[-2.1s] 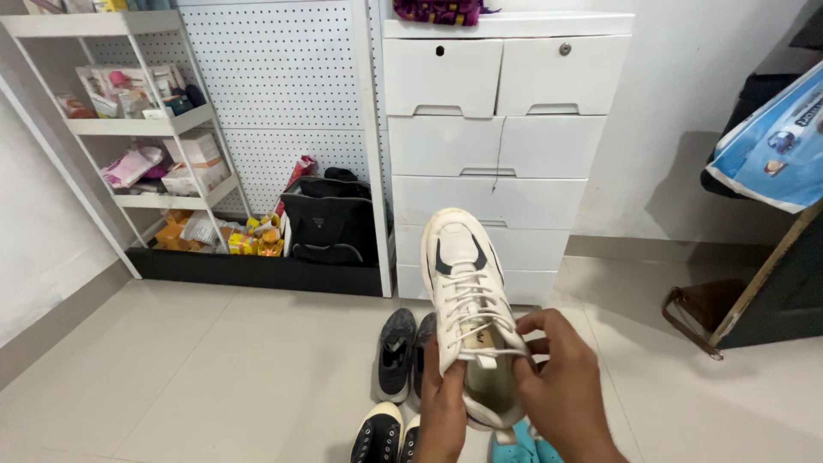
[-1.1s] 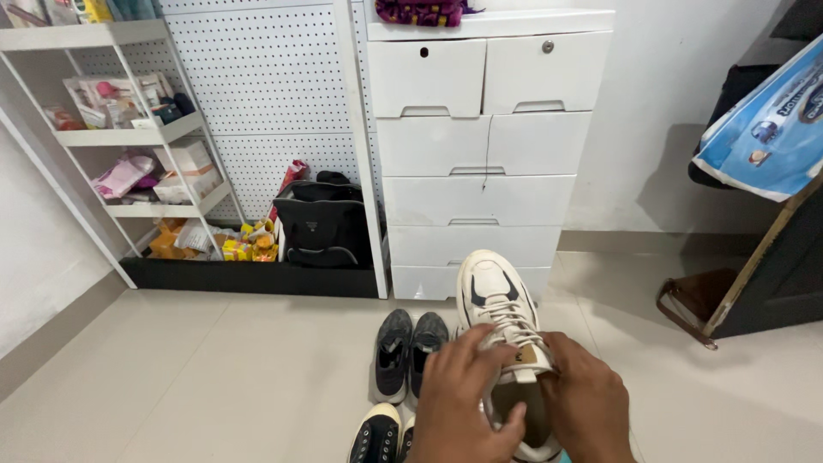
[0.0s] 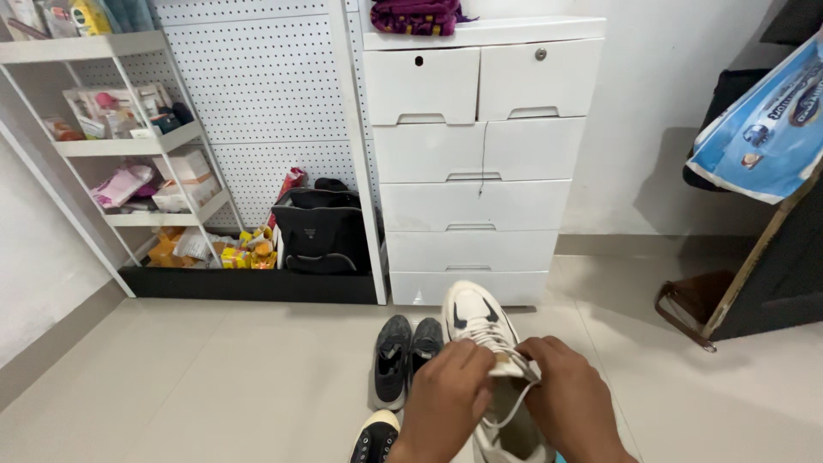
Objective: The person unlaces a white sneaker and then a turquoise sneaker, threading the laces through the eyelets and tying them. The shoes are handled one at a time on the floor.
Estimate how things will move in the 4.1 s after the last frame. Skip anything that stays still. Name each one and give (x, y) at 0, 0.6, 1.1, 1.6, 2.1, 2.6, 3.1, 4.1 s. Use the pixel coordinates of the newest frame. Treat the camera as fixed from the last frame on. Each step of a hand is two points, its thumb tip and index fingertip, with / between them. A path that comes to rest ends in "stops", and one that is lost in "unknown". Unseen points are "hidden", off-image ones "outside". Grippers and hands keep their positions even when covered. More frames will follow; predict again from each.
white sneaker (right foot): (491, 360) (457, 371) (494, 381) (499, 386) (479, 376) (484, 368) (501, 380) (490, 321)
left hand: (485, 386)/(486, 368) (419, 331)/(413, 329) (463, 333)/(451, 336) (479, 333)/(465, 336) (490, 359)/(480, 371) (523, 383)/(506, 381) (451, 346)/(436, 358) (382, 309)/(415, 320)
right hand: (527, 381)/(518, 346) (543, 347)/(551, 387) (505, 339)/(515, 364) (525, 371)/(512, 368) (515, 336)/(528, 372) (502, 358)/(499, 379) (529, 343)/(525, 358) (598, 300)/(574, 294)

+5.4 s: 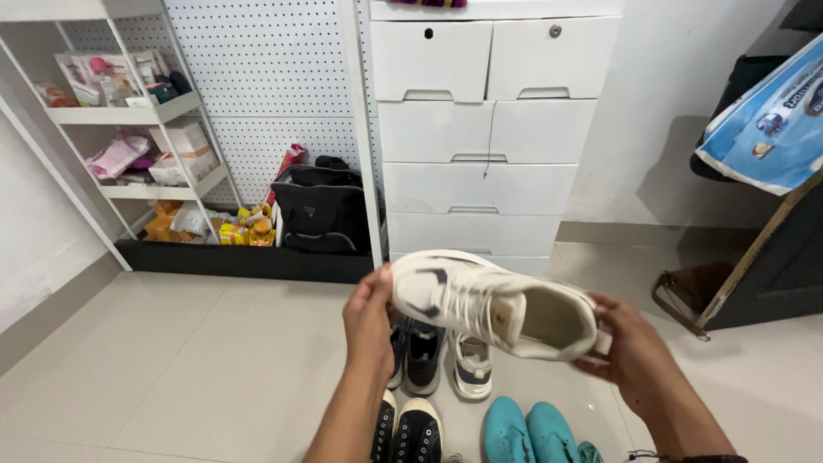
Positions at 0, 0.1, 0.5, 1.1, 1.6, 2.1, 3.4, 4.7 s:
white sneaker (right foot): (491, 309) (487, 312) (493, 311) (512, 278) (537, 320) (533, 322) (514, 338) (514, 338)
white sneaker (left foot): (472, 365) (472, 365) (472, 365) (472, 365) (490, 295) (492, 305) (478, 336) (478, 336)
turquoise sneaker (right foot): (552, 435) (552, 435) (552, 435) (552, 435) (552, 435) (552, 435) (533, 443) (532, 432)
turquoise sneaker (left foot): (505, 432) (505, 432) (505, 432) (505, 432) (505, 432) (505, 432) (490, 434) (507, 385)
turquoise shoelace: hidden hidden hidden hidden hidden hidden outside (561, 432)
left hand: (385, 276)/(395, 270) (389, 247)/(395, 248) (457, 216)/(458, 213) (493, 321)/(488, 285) (506, 362)/(491, 332) (494, 369)/(493, 352) outside (555, 436)/(559, 438)
right hand: (605, 308)/(584, 308) (588, 320)/(561, 328) (518, 367)/(503, 343) (536, 324)/(532, 318) (557, 345)/(553, 348) (551, 351)/(547, 353) outside (562, 422)/(563, 427)

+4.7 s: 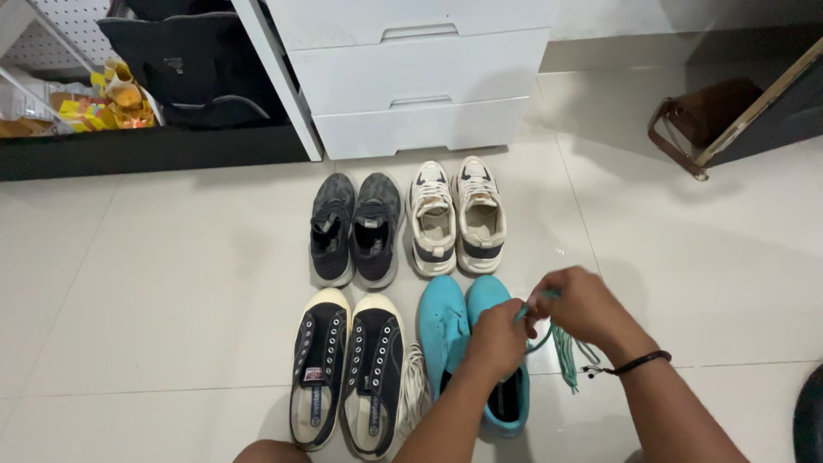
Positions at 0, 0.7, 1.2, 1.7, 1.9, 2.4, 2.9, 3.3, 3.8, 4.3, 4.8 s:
turquoise shoelace: (538, 315) (497, 281) (504, 284) (507, 271) (496, 274) (446, 288) (427, 336) stops
turquoise shoelace: (566, 356) (566, 356) (566, 356) (566, 356) (566, 356) (575, 338) (537, 320) (514, 275) (492, 238) (489, 251) (500, 220)
left hand: (530, 317)/(533, 316) (444, 267)/(462, 274) (356, 266)/(368, 258) (478, 250)/(489, 242) (481, 249)/(494, 241) (426, 281)/(436, 278) (472, 316)/(466, 276) (505, 267)/(505, 279) (462, 249)/(462, 253) (468, 247)/(470, 245) (428, 238)/(438, 239)
right hand: (538, 301)/(538, 305) (555, 300)/(544, 320) (660, 282)/(639, 294) (537, 268)/(519, 260) (512, 267)/(499, 275) (562, 377)/(562, 372) (540, 306)/(542, 296) (523, 252)/(511, 256) (542, 235)/(533, 259) (509, 264)/(517, 284) (581, 207)/(565, 229)

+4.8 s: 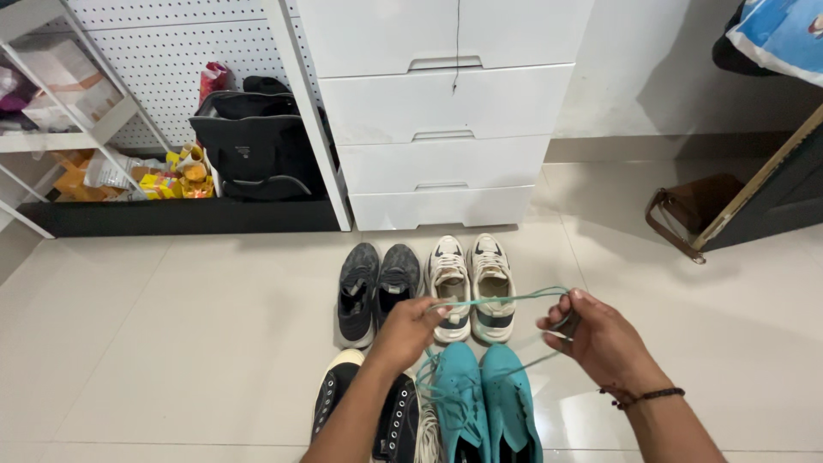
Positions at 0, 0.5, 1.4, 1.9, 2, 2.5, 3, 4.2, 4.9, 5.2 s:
turquoise sneaker (right foot): (511, 408) (511, 408) (506, 411) (509, 399) (506, 380) (572, 243) hidden (446, 321) (444, 353) (487, 406)
turquoise shoelace: (504, 300) (505, 353) (508, 330) (512, 320) (515, 323) (464, 214) (376, 288) (393, 314) (393, 335) (422, 308)
left hand: (441, 313)/(449, 314) (500, 299)/(503, 330) (508, 368)/(497, 391) (528, 419)/(529, 441) (517, 403)/(522, 413) (430, 278)/(486, 244) (367, 228)/(453, 184) (421, 281)/(461, 270) (449, 289)/(487, 280) (434, 286)/(487, 262)
right hand: (574, 290)/(562, 309) (509, 322)/(501, 337) (520, 432)/(535, 428) (528, 450)/(544, 448) (528, 420)/(543, 430) (533, 291)/(552, 299) (505, 320)/(533, 323) (535, 227)/(545, 228) (527, 231)/(551, 225) (518, 258)/(563, 226)

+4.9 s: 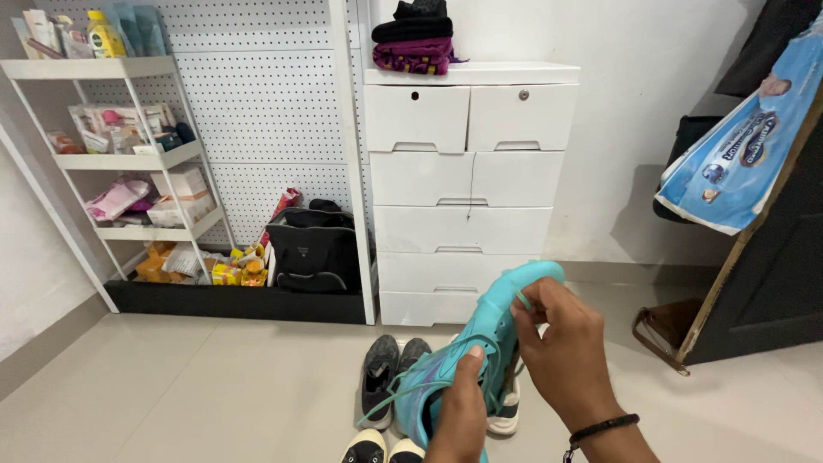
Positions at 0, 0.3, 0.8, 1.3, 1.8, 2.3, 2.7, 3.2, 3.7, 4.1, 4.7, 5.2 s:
turquoise sneaker (right foot): (476, 347) (492, 341) (498, 338) (497, 338) (501, 345) (496, 348) (493, 359) (502, 358) (510, 349) (516, 334) (517, 330) (502, 325)
turquoise shoelace: (444, 363) (461, 345) (480, 343) (475, 344) (475, 340) (479, 339) (475, 347) (484, 346) (481, 344) (477, 342) (484, 345) (491, 332)
left hand: (472, 352)/(496, 354) (463, 346)/(495, 336) (472, 355)/(500, 339) (475, 351)/(507, 341) (477, 340)/(509, 352) (503, 358)/(514, 364) (502, 360)/(510, 365) (512, 368)/(521, 368) (514, 367)/(522, 342) (513, 356)/(523, 326) (525, 356)/(528, 314) (517, 356)/(523, 338)
right hand: (514, 309)/(525, 306) (511, 324)/(534, 309) (508, 326)/(515, 322) (510, 335)/(524, 325) (533, 314)/(525, 305) (536, 321)/(523, 309) (535, 319)/(531, 314) (538, 324)/(538, 317) (533, 328)/(534, 312) (527, 321)/(532, 307) (525, 316)/(531, 306) (510, 326)/(514, 311)

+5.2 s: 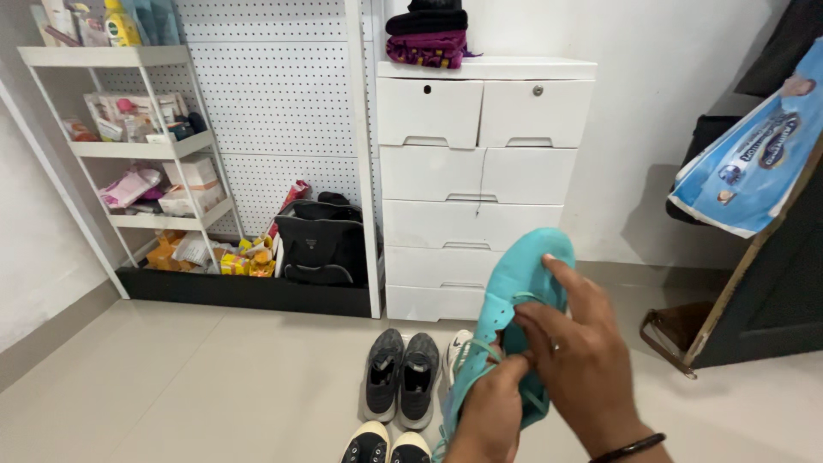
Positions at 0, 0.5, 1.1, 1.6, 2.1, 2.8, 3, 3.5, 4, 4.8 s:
turquoise sneaker (right foot): (512, 322) (505, 327) (491, 329) (491, 325) (443, 303) (481, 320) (481, 338) (501, 336) (458, 271) (450, 260)
turquoise shoelace: (502, 328) (496, 326) (495, 317) (501, 310) (443, 338) (491, 339) (509, 322) (550, 308) (525, 258) (499, 278)
left hand: (526, 353)/(533, 335) (520, 359)/(524, 321) (451, 345)/(497, 328) (468, 347)/(508, 326) (398, 308)/(444, 286) (429, 318)/(499, 301) (429, 319)/(493, 314) (428, 325)/(497, 314) (378, 281)/(440, 261) (367, 268)/(433, 238)
right hand: (521, 322)/(526, 307) (521, 335)/(513, 319) (493, 341)/(498, 331) (496, 332)/(503, 327) (492, 413)/(494, 393) (504, 348)/(509, 342) (563, 315)/(552, 349) (629, 312)/(602, 320) (631, 271)/(612, 293) (581, 323)/(579, 346)

